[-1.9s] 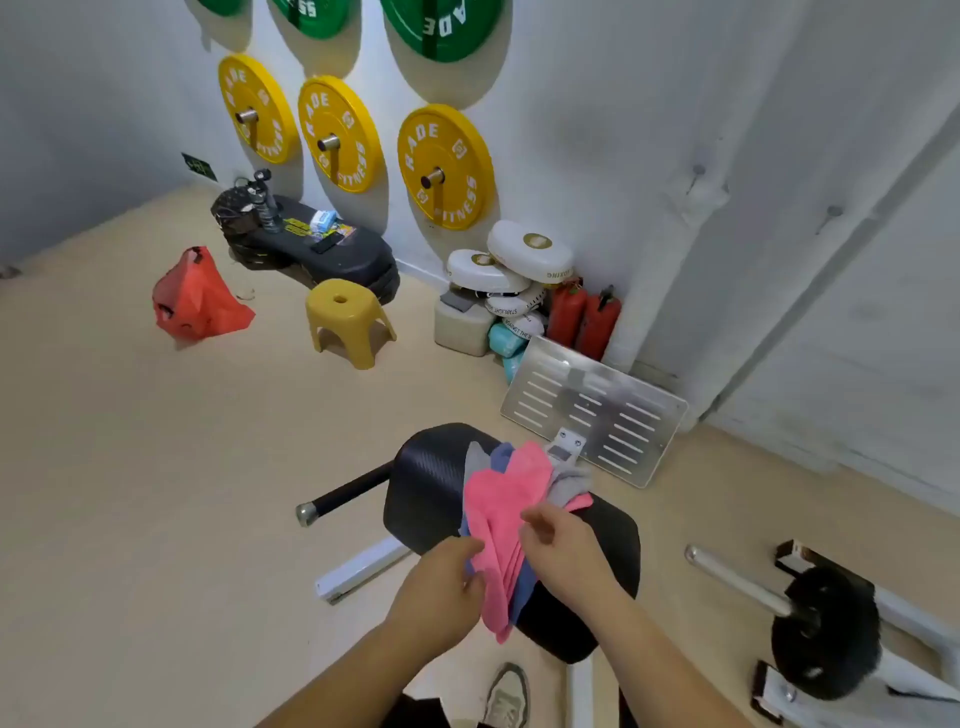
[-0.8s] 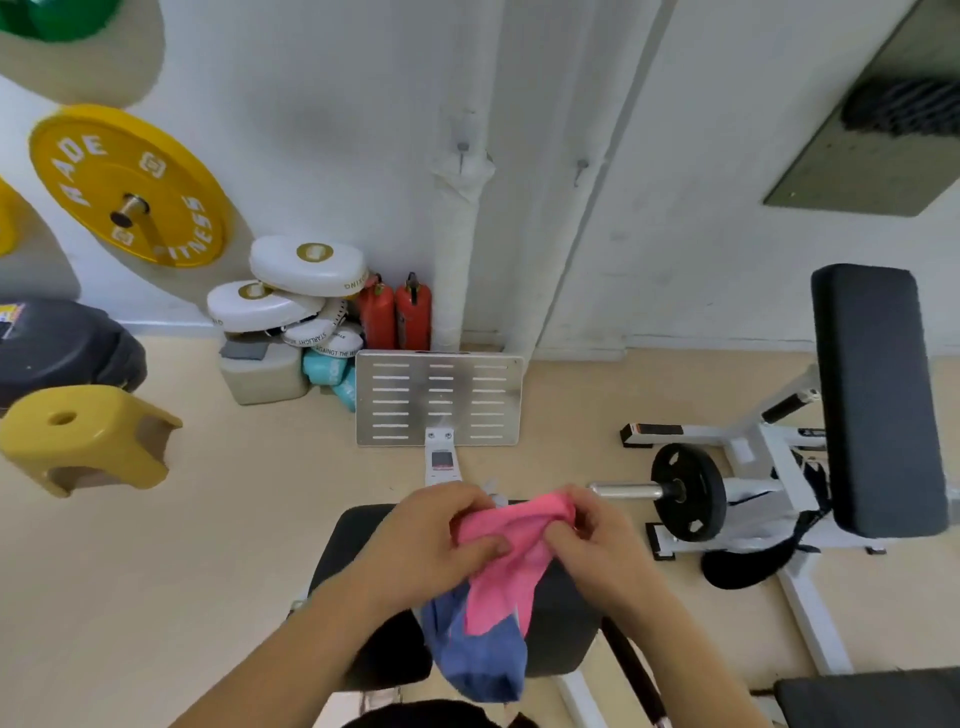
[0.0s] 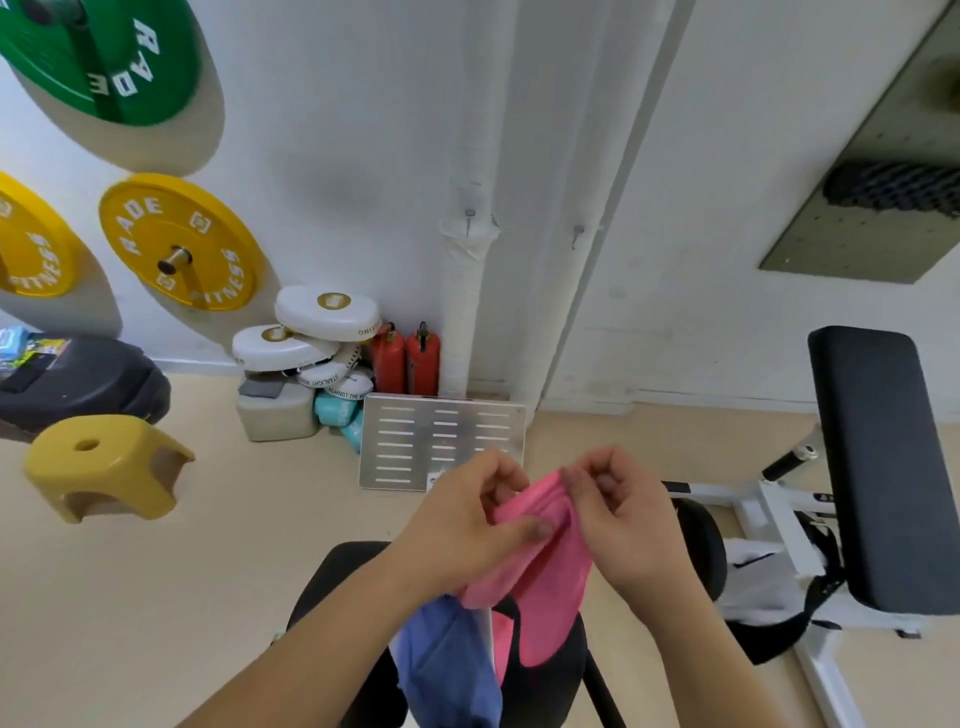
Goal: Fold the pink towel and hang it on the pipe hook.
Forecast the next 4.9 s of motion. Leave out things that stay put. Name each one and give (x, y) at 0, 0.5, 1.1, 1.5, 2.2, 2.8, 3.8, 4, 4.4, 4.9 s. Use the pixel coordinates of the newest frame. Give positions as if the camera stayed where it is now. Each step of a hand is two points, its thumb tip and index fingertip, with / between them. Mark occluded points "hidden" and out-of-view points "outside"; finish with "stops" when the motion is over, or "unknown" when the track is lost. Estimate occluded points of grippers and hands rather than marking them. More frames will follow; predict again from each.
pink towel: (547, 564) (536, 543) (485, 564) (478, 538) (457, 567) (461, 612) (467, 537) (478, 526) (491, 550) (449, 533)
left hand: (549, 532)/(529, 501) (399, 531)/(405, 531) (430, 522)/(454, 518) (390, 485)/(390, 513) (461, 497)/(476, 486) (482, 517)/(506, 510) (434, 396)/(462, 392) (409, 414)/(437, 415) (390, 442)/(411, 439) (336, 455)/(359, 449)
right hand: (568, 471)/(567, 482) (713, 477)/(708, 482) (535, 484)/(541, 492) (568, 459)/(568, 463) (474, 494)/(468, 485) (485, 515)/(472, 510) (500, 600)/(510, 573) (575, 560)/(557, 569) (631, 583)/(598, 567) (574, 538)/(575, 530)

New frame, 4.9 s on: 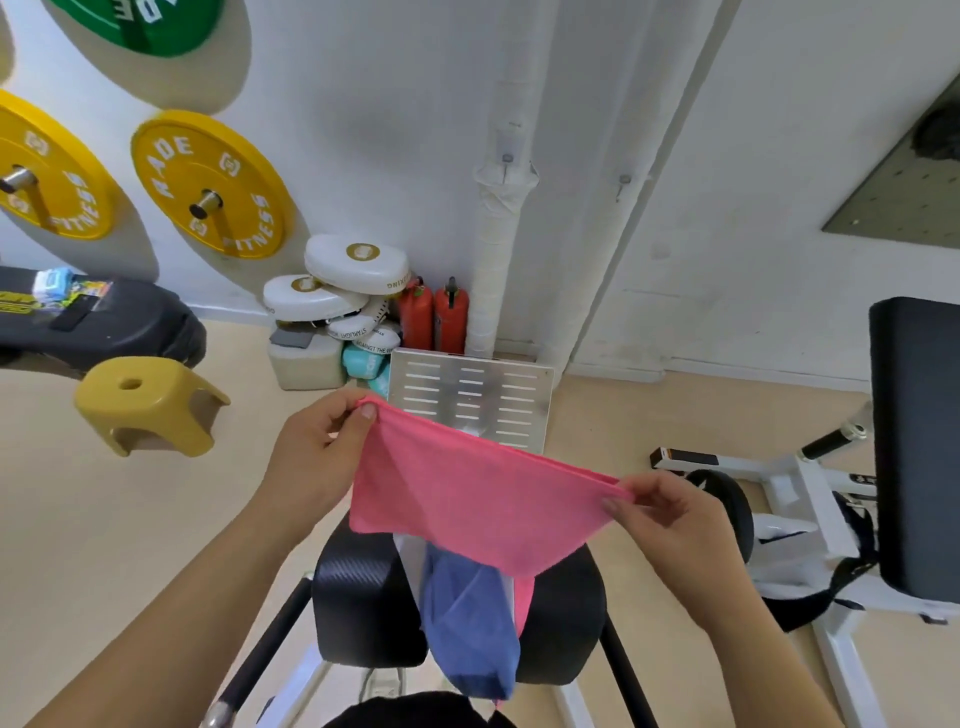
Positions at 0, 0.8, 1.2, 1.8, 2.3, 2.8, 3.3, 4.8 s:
pink towel: (477, 492) (446, 537) (455, 616) (458, 566) (456, 567) (463, 567) (500, 612) (36, 615)
left hand: (363, 406)/(387, 402) (343, 551)/(356, 556) (334, 684)/(342, 696) (362, 527)/(374, 529) (385, 529)/(391, 521) (388, 556)/(383, 550) (471, 572)/(464, 587) (34, 560)/(6, 603)
right hand: (607, 506)/(610, 498) (578, 606)/(564, 595) (577, 706)/(552, 701) (541, 521)/(534, 525) (522, 532)/(525, 545) (540, 560)/(532, 555) (531, 571)/(530, 572) (71, 576)/(73, 574)

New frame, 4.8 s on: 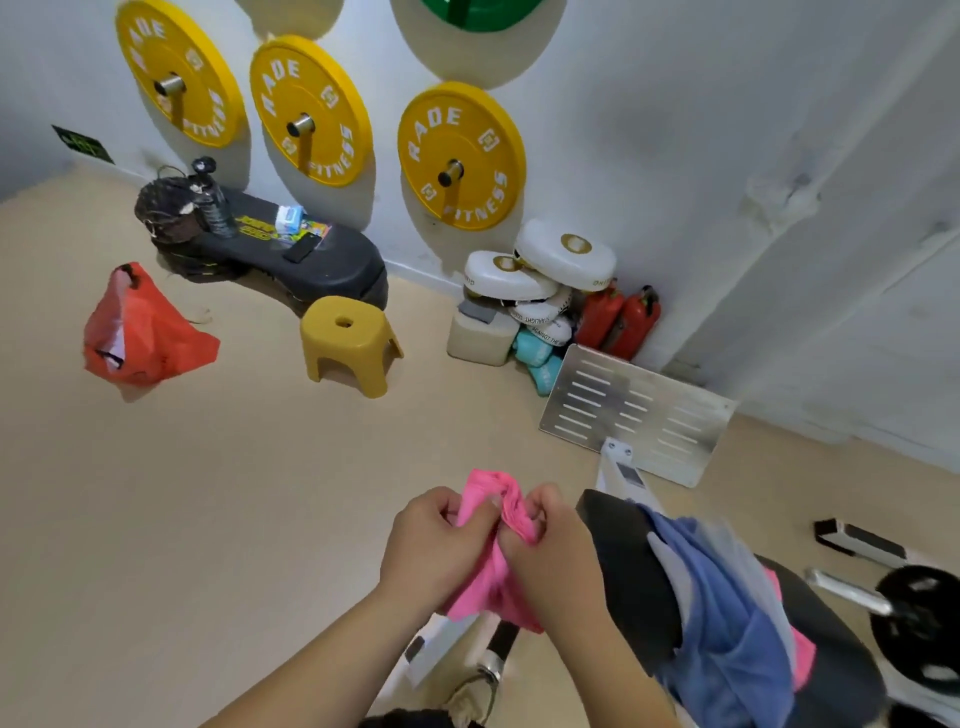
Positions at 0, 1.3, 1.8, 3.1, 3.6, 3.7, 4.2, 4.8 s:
pink towel: (492, 548) (558, 177) (727, 62) outside outside outside outside outside
left hand: (492, 499)/(469, 529) (527, 183)/(536, 172) (695, 64)/(714, 59) outside outside outside outside outside
right hand: (507, 520)/(518, 521) (587, 194)/(580, 190) (725, 73)/(755, 44) outside outside outside outside outside

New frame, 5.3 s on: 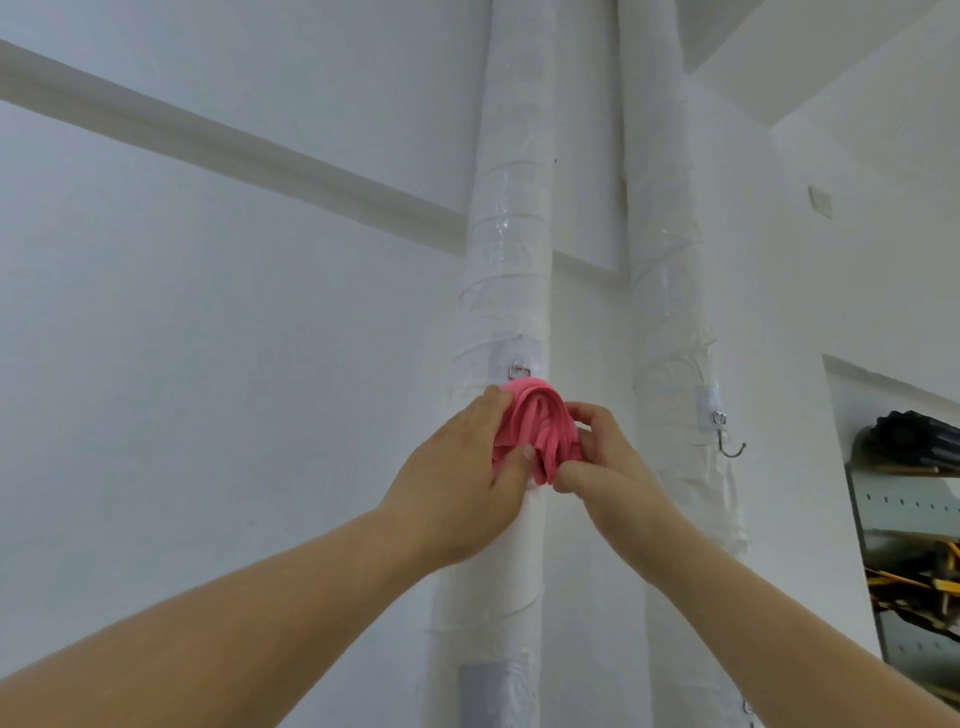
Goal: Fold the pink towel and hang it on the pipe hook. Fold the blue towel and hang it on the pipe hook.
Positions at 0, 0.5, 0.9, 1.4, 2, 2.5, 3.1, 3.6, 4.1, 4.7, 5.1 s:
pink towel: (535, 428) (544, 411) (543, 405) (527, 417) hidden hidden hidden hidden hidden hidden hidden
left hand: (526, 442)/(528, 385) (511, 433)/(531, 378) (509, 425)/(509, 348) outside unknown
right hand: (560, 485)/(548, 422) (584, 461)/(545, 383) (589, 425)/(578, 348) (654, 712)/(616, 668) unknown

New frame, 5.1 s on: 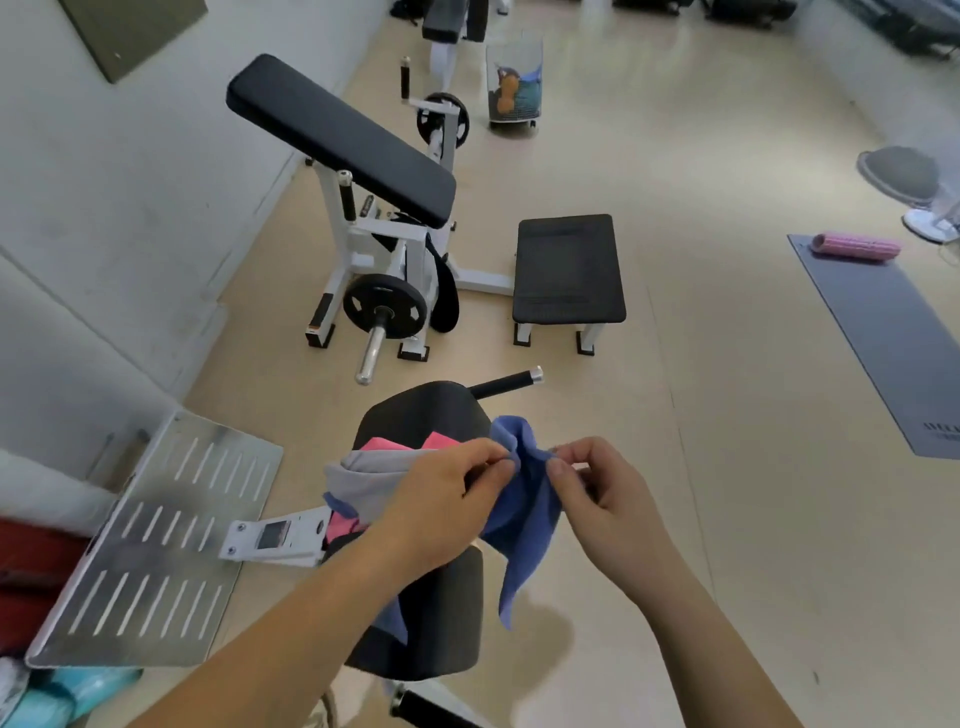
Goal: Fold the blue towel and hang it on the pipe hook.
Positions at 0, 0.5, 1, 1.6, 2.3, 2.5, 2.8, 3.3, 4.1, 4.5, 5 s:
blue towel: (521, 510) (662, 488) (526, 385) (357, 407) (393, 512) (392, 495) (395, 484) (382, 475) (375, 482) (306, 488) (280, 495)
left hand: (508, 463)/(516, 481) (706, 481)/(693, 461) (509, 440)/(521, 433) (293, 432)/(318, 426) (416, 553)/(452, 561) (380, 506)/(415, 532) (372, 464)/(363, 445) (334, 431)/(319, 404) (322, 437)/(331, 409) (152, 360)/(179, 327) (102, 489)/(116, 464)
right hand: (554, 462)/(553, 471) (737, 394)/(749, 401) (641, 252)/(646, 254) (390, 206)/(395, 211) (424, 383)/(450, 389) (402, 431)/(412, 442) (370, 451)/(353, 473) (339, 414)/(320, 418) (355, 398)/(324, 417) (355, 407)/(347, 403) (411, 367)/(421, 338)

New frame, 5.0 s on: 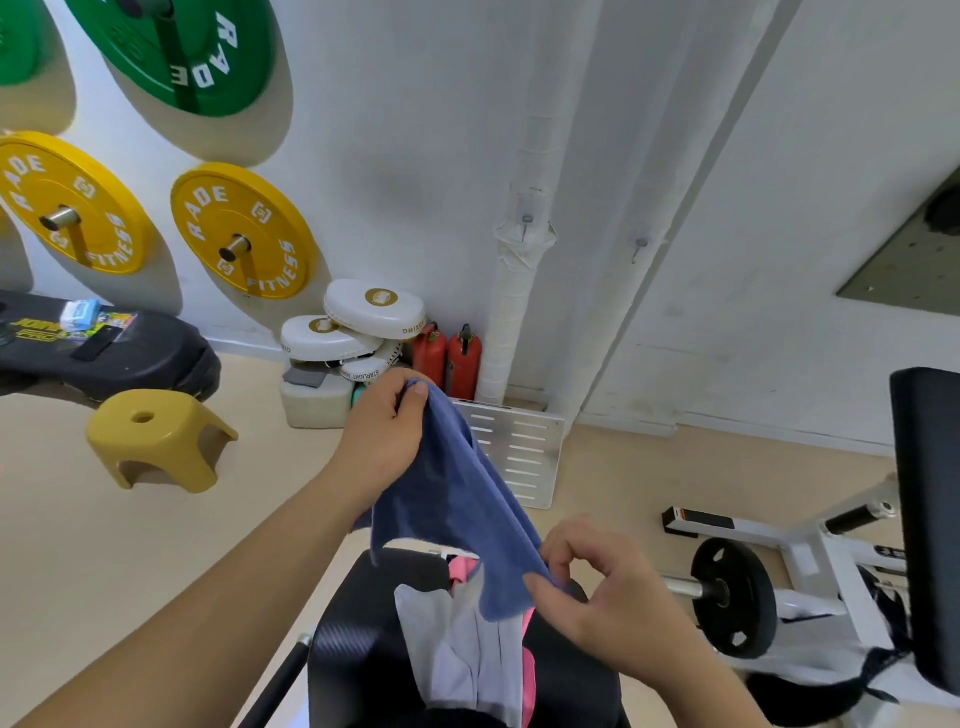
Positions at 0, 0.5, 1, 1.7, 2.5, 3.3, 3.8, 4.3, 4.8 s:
blue towel: (458, 495) (489, 505) (476, 528) (327, 540) (456, 522) (447, 694) (448, 669) (449, 672) (509, 716)
left hand: (417, 381)/(434, 383) (418, 424)/(433, 431) (379, 430)/(398, 429) (363, 468)/(384, 482) (313, 483)/(341, 486) (337, 656)/(348, 673) (351, 611)/(360, 603) (360, 637)/(357, 634) (386, 681)/(385, 688)
right hand: (534, 583)/(567, 592) (606, 567)/(628, 577) (602, 524)/(609, 534) (364, 535)/(347, 477) (573, 554)/(565, 551) (544, 673)/(545, 689) (514, 616)/(514, 609) (519, 629)/(524, 627) (601, 666)/(604, 672)

